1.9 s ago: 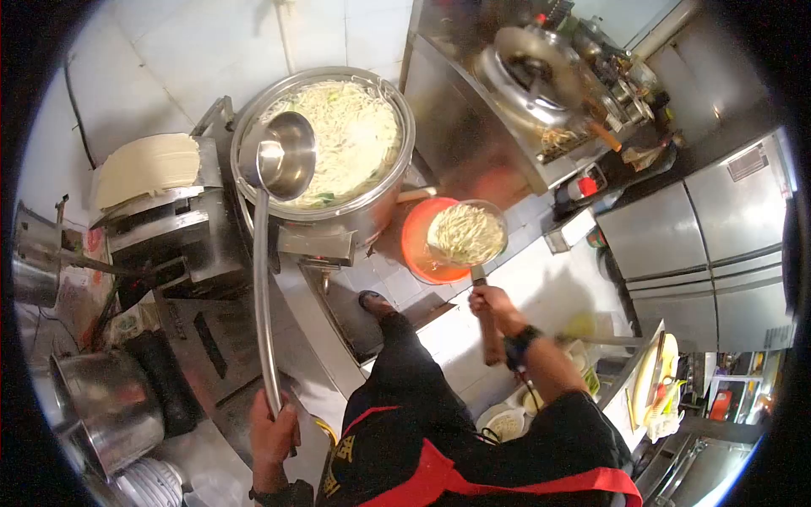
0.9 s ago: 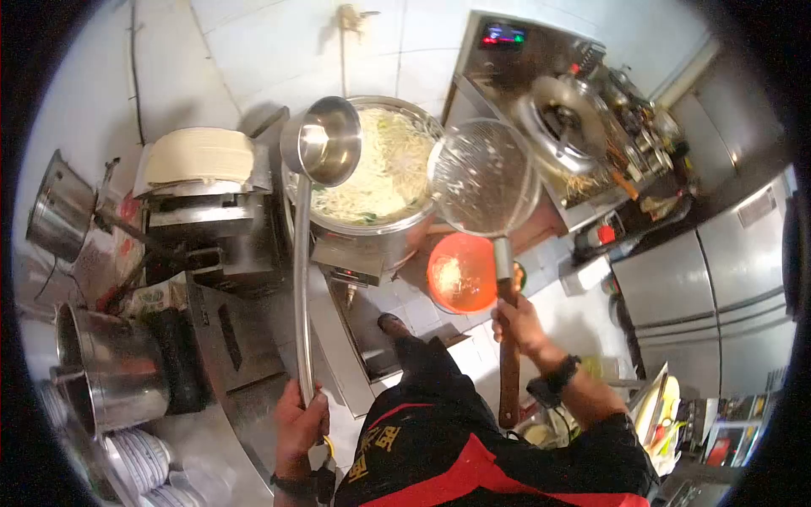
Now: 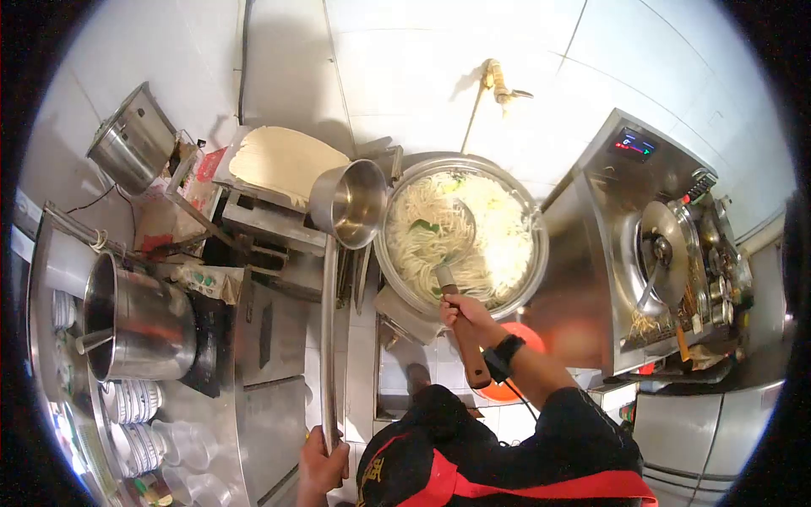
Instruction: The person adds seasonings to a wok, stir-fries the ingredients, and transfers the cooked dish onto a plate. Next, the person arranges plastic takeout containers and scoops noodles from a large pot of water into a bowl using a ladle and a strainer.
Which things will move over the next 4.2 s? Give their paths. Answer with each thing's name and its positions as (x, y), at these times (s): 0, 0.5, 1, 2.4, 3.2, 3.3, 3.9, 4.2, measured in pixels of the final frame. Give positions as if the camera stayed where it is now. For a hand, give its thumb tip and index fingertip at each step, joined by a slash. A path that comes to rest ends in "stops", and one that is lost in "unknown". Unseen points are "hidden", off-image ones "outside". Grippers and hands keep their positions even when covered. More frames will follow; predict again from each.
long-handled steel ladle: (351, 205) (374, 190) (379, 193) (400, 198) (393, 216) (390, 217) (376, 224) (403, 232)
wire strainer with wooden handle: (437, 232) (457, 231) (456, 214) (482, 257) (518, 231) (528, 224) (534, 225) (574, 254)
scoop of noodles with greens: (431, 232) (444, 229) (443, 212) (472, 245) (505, 213) (515, 205) (529, 203) (567, 227)
left hand: (344, 440)/(338, 436) (353, 426)/(347, 420) (360, 430)/(348, 424) (340, 428)/(335, 422) (346, 416)/(340, 413) (345, 416)/(340, 413) (337, 419)/(333, 416) (345, 416)/(343, 414)
right hand: (445, 294)/(446, 299) (455, 290)/(458, 298) (458, 278)/(460, 287) (489, 333)/(486, 336) (538, 341)/(533, 344) (552, 341)/(539, 339) (565, 343)/(544, 335) (592, 395)/(576, 392)

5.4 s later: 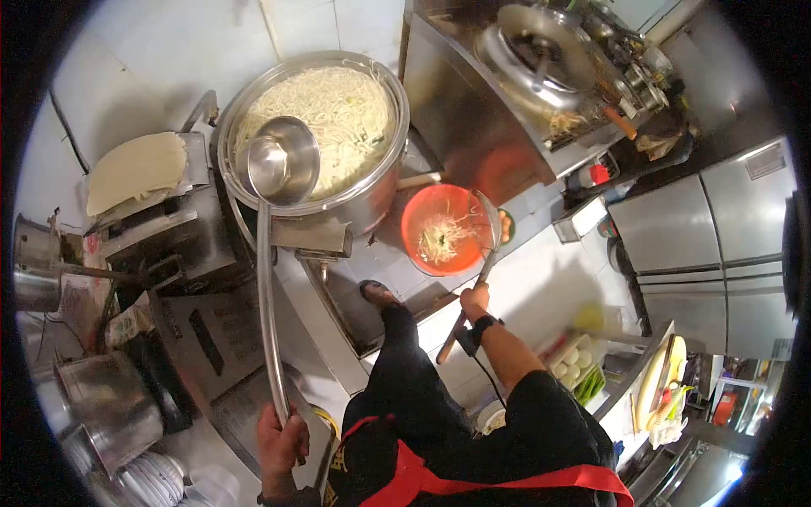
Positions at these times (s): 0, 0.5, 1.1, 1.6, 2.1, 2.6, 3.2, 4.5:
long-handled steel ladle: (281, 162) (190, 183) (175, 167) (167, 146) (163, 157) (162, 139) (183, 136) (190, 188)
wire strainer with wooden handle: (484, 226) (438, 124) (295, 134) (283, 126) (256, 122) (265, 93) (293, 99) (290, 31)
scoop of noodles: hidden hidden hidden (271, 129) (250, 122) (254, 96) (284, 98) (276, 32)
left hand: (298, 412)/(293, 407) (278, 445)/(275, 436) (297, 399)/(294, 396) (275, 370)/(269, 366) (276, 381)/(273, 379) (275, 384)/(269, 379) (273, 400)/(268, 394) (299, 385)/(298, 386)
right hand: (470, 286)/(477, 282) (470, 275)/(471, 273) (370, 185)/(375, 185) (332, 177)/(338, 180) (294, 166)/(299, 171) (325, 149)/(331, 158) (339, 168)/(345, 174) (405, 96)/(376, 109)

